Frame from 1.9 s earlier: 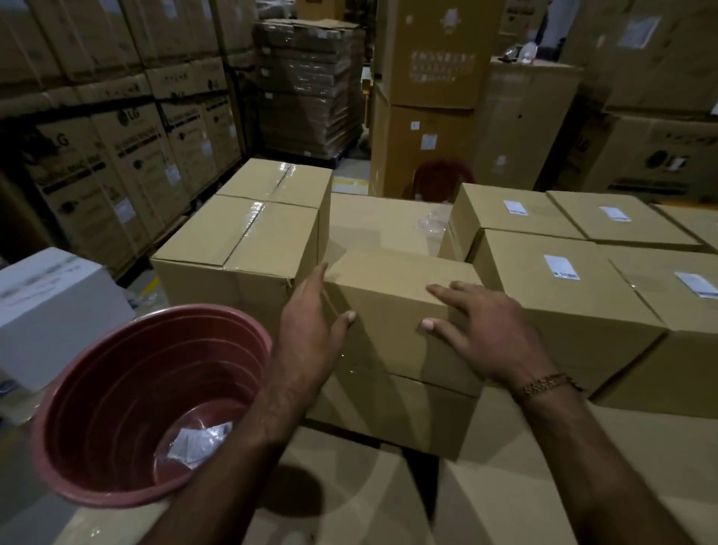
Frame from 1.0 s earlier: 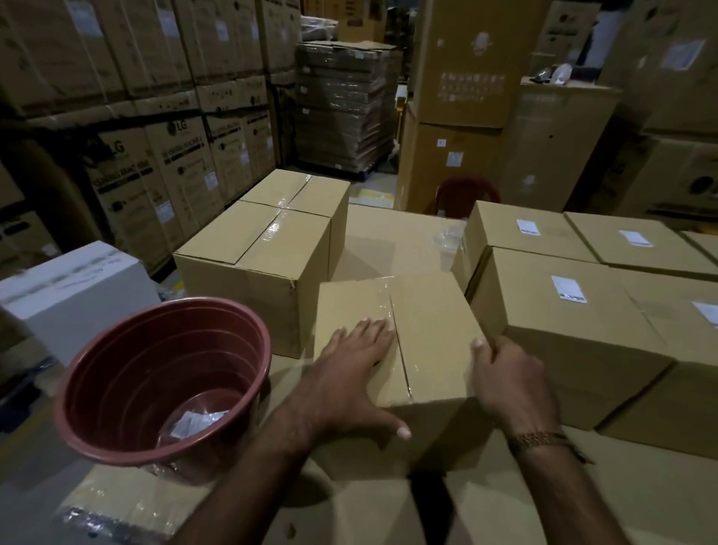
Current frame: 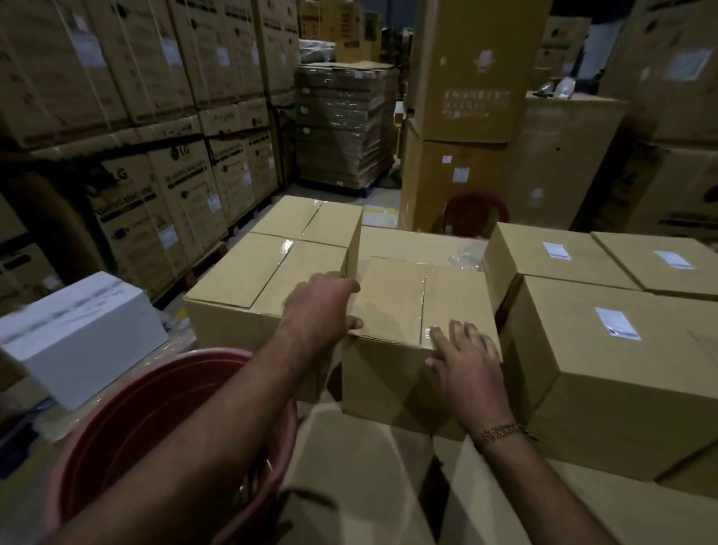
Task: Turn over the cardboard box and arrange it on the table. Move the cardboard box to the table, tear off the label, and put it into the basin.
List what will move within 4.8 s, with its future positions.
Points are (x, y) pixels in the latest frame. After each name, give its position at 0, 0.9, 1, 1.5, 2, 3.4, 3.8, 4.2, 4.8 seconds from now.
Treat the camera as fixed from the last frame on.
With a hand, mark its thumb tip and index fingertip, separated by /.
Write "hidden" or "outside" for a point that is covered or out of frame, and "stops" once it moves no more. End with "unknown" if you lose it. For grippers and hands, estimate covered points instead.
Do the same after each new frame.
brown cardboard box: (417, 335) (406, 274) (406, 272) (403, 267) (401, 265) stops
brown cardboard box: (611, 365) (611, 365) (611, 365) (611, 365) (611, 365) (611, 365) (611, 365) (611, 365) (574, 361)
left hand: (365, 320)/(359, 283) (350, 266)/(342, 242) (350, 265)/(339, 238) (350, 263)/(345, 242) (347, 262)/(348, 244) (357, 257)/(353, 236) (442, 260)/(439, 239) (545, 348)/(537, 320) (611, 401)/(580, 344)
right hand: (427, 354)/(435, 319) (410, 271)/(417, 254) (410, 268)/(417, 251) (410, 263)/(416, 245) (408, 261)/(413, 244) (403, 254)/(414, 231) (456, 287)/(464, 272) (601, 369)/(606, 346) (708, 422)/(708, 383)

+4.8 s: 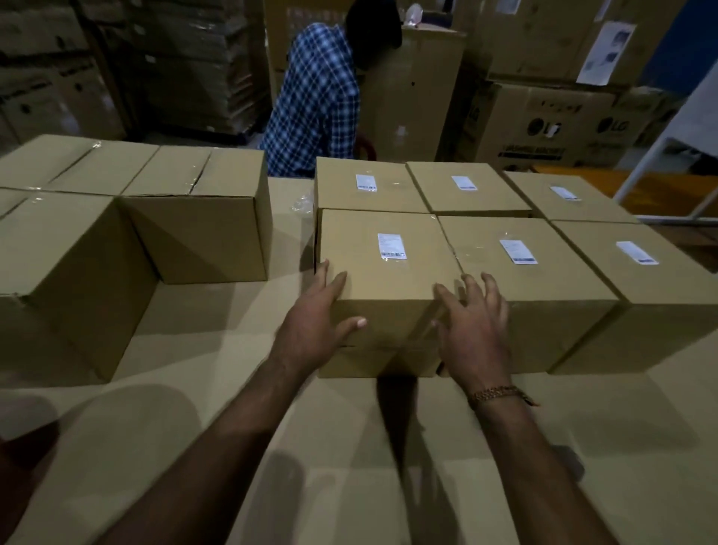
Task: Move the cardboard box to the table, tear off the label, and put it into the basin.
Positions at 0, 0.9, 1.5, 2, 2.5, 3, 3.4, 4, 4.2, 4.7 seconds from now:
brown cardboard box: (387, 287) (346, 310) (282, 361) (260, 400) (255, 412) (253, 415) (271, 410) (272, 414) stops
left hand: (361, 320)/(341, 270) (286, 358)/(282, 308) (128, 465)/(135, 395) outside/(44, 483) outside/(31, 527) (74, 525)/(108, 480) (124, 400)/(150, 370) stops
right hand: (438, 321)/(441, 287) (406, 347)/(401, 330) (284, 441)/(302, 424) (244, 521)/(262, 496) (255, 541)/(277, 508) (241, 494)/(247, 457) (234, 424)/(233, 398) (240, 372)/(229, 359) (244, 376)/(229, 364) (227, 370)/(196, 361)

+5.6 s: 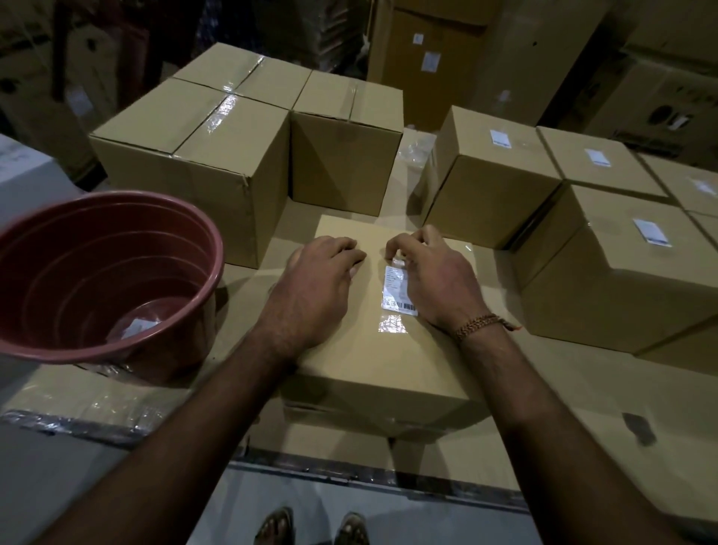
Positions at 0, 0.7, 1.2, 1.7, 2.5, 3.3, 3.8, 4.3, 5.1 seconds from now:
right hand: (406, 264)/(390, 252) (419, 263)/(393, 254) (396, 254)/(391, 257) (408, 255)/(393, 249) (407, 256)/(402, 261) (406, 260)/(402, 263) (417, 259)/(400, 257) (422, 264)/(406, 261) (427, 260)/(422, 267)

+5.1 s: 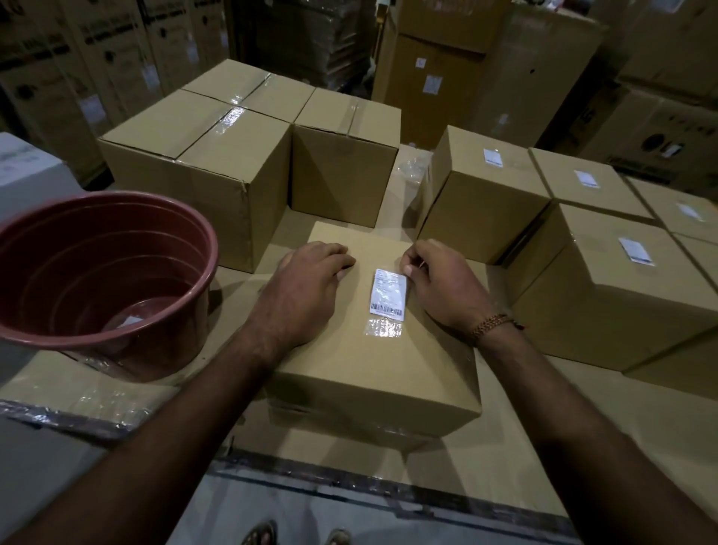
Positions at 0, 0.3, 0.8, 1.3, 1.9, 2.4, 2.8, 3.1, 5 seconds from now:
white barcode label: (388, 294) (386, 292) (383, 291) (388, 291) (390, 291) (395, 294) (395, 293) (396, 294) (107, 290)
left hand: (337, 271)/(350, 260) (336, 269)/(347, 258) (336, 268)/(349, 257) (338, 268)/(349, 256) (339, 268)/(350, 256) (341, 271)/(352, 258) (340, 270)/(352, 257) (341, 269)/(353, 256) outside/(2, 151)
right hand: (413, 267)/(408, 274) (409, 267)/(404, 266) (390, 295)/(408, 227) (387, 301)/(398, 290) (396, 298)/(399, 290) (401, 302)/(404, 290) (403, 303)/(404, 289) (402, 304)/(406, 289) (114, 283)/(112, 273)

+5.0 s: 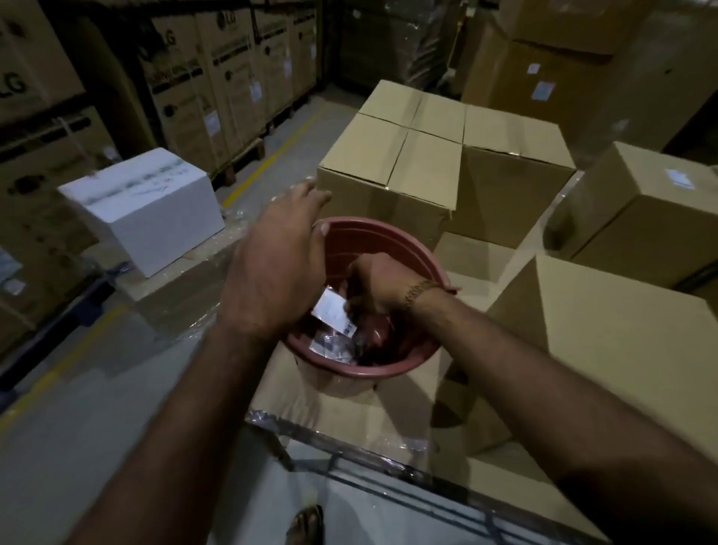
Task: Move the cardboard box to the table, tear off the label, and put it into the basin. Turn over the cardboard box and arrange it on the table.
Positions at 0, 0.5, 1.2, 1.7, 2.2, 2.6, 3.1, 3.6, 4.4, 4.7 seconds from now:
brown cardboard box: (600, 360) (600, 360) (600, 360) (600, 360) (588, 378) (582, 376) (579, 375) (578, 376) (583, 377) (584, 377)
white barcode label: (333, 311) (333, 325) (333, 343) (333, 343) (333, 343) hidden hidden hidden hidden hidden

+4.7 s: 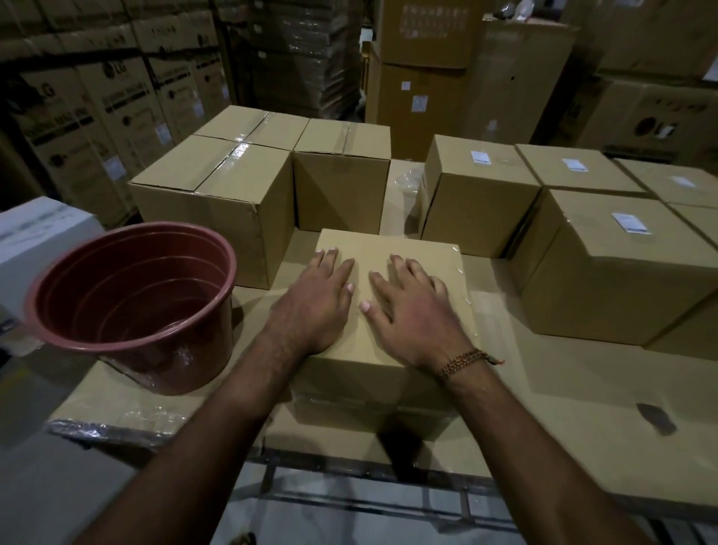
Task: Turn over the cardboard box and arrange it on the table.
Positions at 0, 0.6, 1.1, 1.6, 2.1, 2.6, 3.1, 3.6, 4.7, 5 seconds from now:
brown cardboard box: (384, 328) (390, 335) (393, 323) (386, 293) (402, 297) (385, 306) (364, 273) (346, 237) (331, 217) (328, 215)
left hand: (351, 281)/(349, 253) (352, 277)/(353, 253) (355, 289)/(351, 273) (400, 337)/(342, 259) (415, 358)/(388, 269) (391, 340)/(386, 269) (320, 266)/(333, 229) (255, 193)/(256, 171) (262, 206)/(266, 186) (264, 210)/(263, 190)
right hand: (364, 297)/(373, 267) (406, 358)/(439, 296) (418, 375)/(453, 305) (444, 276)/(483, 271) (473, 267)/(497, 300) (429, 308)/(464, 266) (384, 291)/(416, 245) (361, 243)/(388, 207) (347, 221)/(369, 186) (346, 225)/(384, 176)

